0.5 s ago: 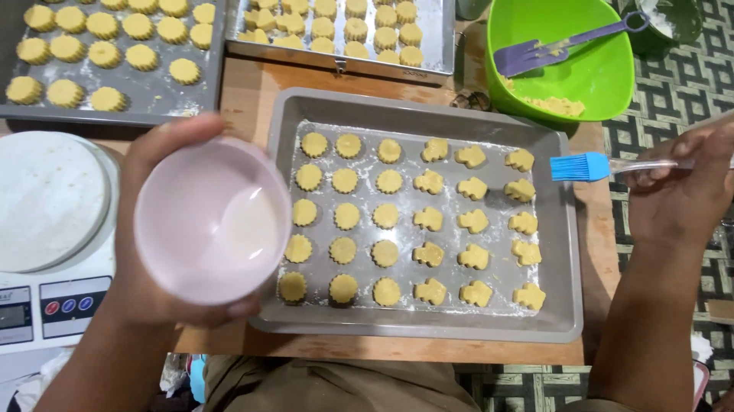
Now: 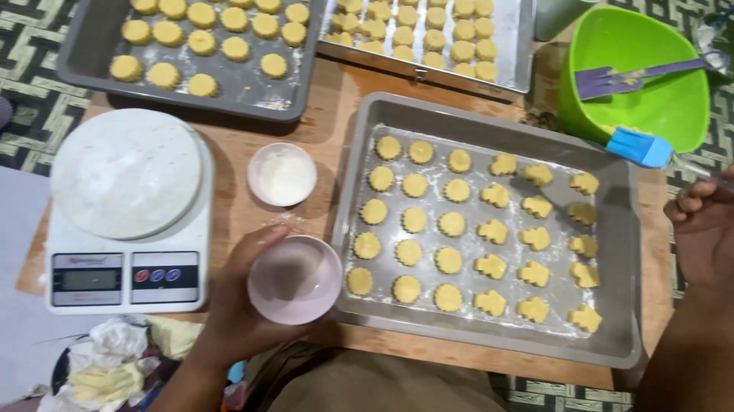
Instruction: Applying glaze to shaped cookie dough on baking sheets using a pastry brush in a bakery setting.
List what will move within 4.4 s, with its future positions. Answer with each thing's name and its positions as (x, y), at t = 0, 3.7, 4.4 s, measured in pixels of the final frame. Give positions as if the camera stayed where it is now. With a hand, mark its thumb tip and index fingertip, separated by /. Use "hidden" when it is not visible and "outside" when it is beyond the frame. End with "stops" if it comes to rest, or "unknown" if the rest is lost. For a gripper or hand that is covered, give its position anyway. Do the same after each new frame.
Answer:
pink glaze bowl: (295, 279) (253, 251) (242, 250)
blue silicone pastry brush: (677, 161) (315, 154) (315, 154)
left hand: (323, 316)/(284, 228) (289, 283)/(235, 212) (282, 281)/(222, 212)
right hand: outside/(725, 173) (687, 281)/(685, 269) (630, 284)/(637, 260)

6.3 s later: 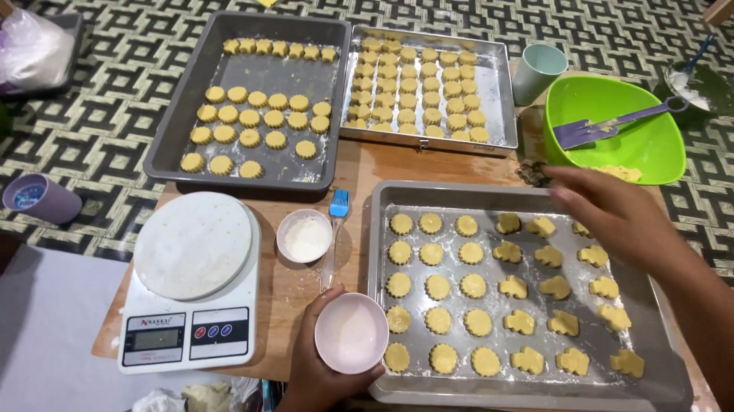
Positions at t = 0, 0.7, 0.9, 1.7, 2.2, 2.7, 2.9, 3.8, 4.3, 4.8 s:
shiny silver baking tray with cookies: (428, 89) (424, 86) (422, 87) (425, 81) (428, 70) (431, 67) (432, 63) (457, 25) (261, 46) (247, 90)
right hand: (560, 193)/(548, 169) (510, 126)/(505, 120) (509, 126)/(509, 115) (520, 104)/(520, 101) (521, 85)/(527, 82) (521, 75)/(527, 85) (518, 71)/(528, 78) (570, 47)/(589, 36) (370, 83)/(377, 85) (341, 114)/(352, 117)

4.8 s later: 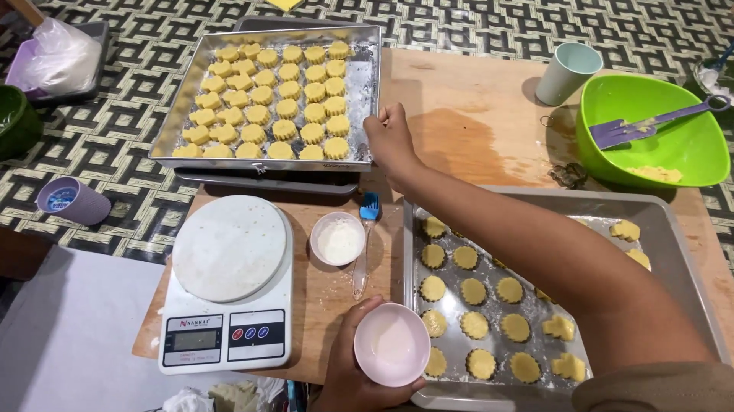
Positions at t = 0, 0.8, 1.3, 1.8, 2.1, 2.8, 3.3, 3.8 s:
pink glaze bowl: (392, 344) (388, 340) (373, 334) (376, 336) (363, 330) (352, 325) stops
light gray baking tray with cookies: (548, 295) (548, 295) (548, 295) (553, 299) (562, 317) (598, 266) (550, 270) (519, 224)
left hand: (422, 385)/(375, 301) (418, 380)/(374, 298) (404, 373)/(362, 295) (408, 377)/(364, 294) (391, 365)/(349, 290) (384, 357)/(335, 286) stops
right hand: (372, 121)/(383, 124) (406, 111)/(412, 121) (710, 249)/(710, 239) (673, 281)/(675, 293) (708, 311)/(684, 294) outside/(717, 306) (660, 358)/(649, 343) (577, 329)/(554, 313)

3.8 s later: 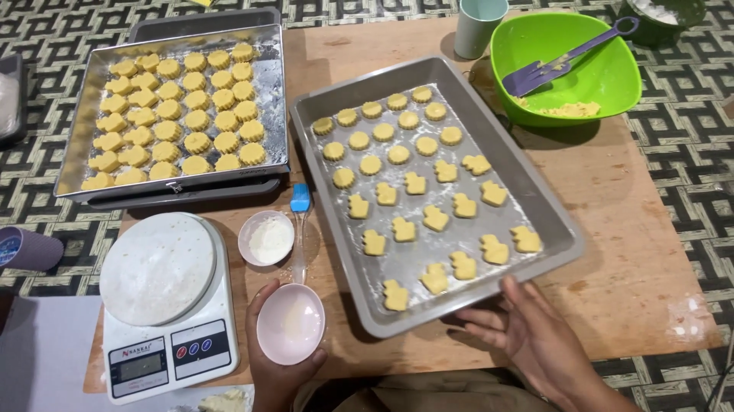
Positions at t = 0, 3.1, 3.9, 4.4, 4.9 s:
pink glaze bowl: (290, 324) (310, 324) (313, 332) (315, 337) (316, 338)
light gray baking tray with cookies: (424, 189) (404, 107) (359, 85) stops
left hand: (325, 350)/(271, 287) (348, 349)/(287, 287) (349, 359)/(295, 294) (349, 363)/(296, 299) (349, 367)/(294, 300)
right hand: (507, 280)/(489, 269) (406, 191)/(376, 232) (392, 165)/(364, 194) (303, 159)/(291, 166) (273, 123)/(285, 114)

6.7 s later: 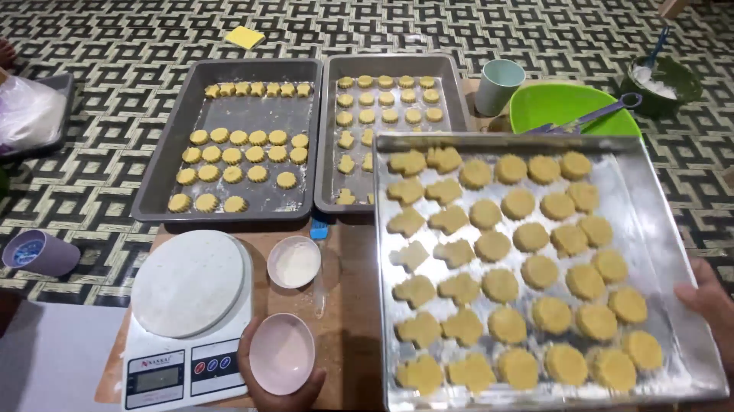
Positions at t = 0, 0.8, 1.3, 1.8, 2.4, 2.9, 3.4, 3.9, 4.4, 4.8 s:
pink glaze bowl: (282, 354) (287, 347) (295, 342) (297, 341) (289, 339) (283, 349) (304, 348) (370, 372) (280, 375) (279, 373)
blue silicone pastry brush: (320, 260) (320, 260) (320, 260) (320, 260) (320, 260) (320, 260) (320, 260) (320, 260) (319, 259) (329, 287)
shiny silver baking tray with cookies: (530, 272) (459, 319) (439, 298) stops
left hand: (327, 371)/(254, 325) (326, 359)/(256, 320) (335, 353)/(266, 314) (336, 355)/(269, 313) (328, 357)/(260, 312) (325, 360)/(256, 315) (345, 366)/(276, 315) (400, 403)/(347, 328) (328, 387)/(249, 342) (324, 381)/(245, 345)
right hand: (673, 291)/(664, 266) (570, 322)/(574, 331) (620, 267)/(614, 287) unknown

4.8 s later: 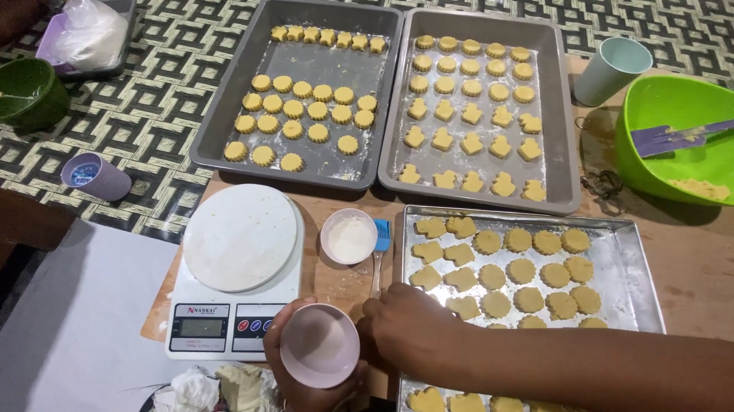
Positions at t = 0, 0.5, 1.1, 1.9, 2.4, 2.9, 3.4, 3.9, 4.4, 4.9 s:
pink glaze bowl: (320, 346) (312, 348) (313, 343) (372, 335) (365, 342) (372, 349) stops
blue silicone pastry brush: (378, 265) (386, 262) outside outside outside stops
left hand: (364, 363)/(289, 309) (362, 362)/(277, 315) (360, 359)/(277, 308) (408, 369)/(355, 291) (399, 378)/(351, 296) (413, 384)/(352, 300) (418, 385)/(356, 301) (417, 384)/(358, 301) (419, 384)/(359, 302) (411, 384)/(357, 300)
right hand: (369, 341)/(372, 328) (367, 329)/(360, 310) (668, 342)/outside (722, 367)/outside (687, 297)/(667, 270) (561, 287)/(557, 269) (565, 281)/(568, 277) (555, 281)/(553, 264) (574, 270)/(580, 259) (694, 249)/(676, 227)

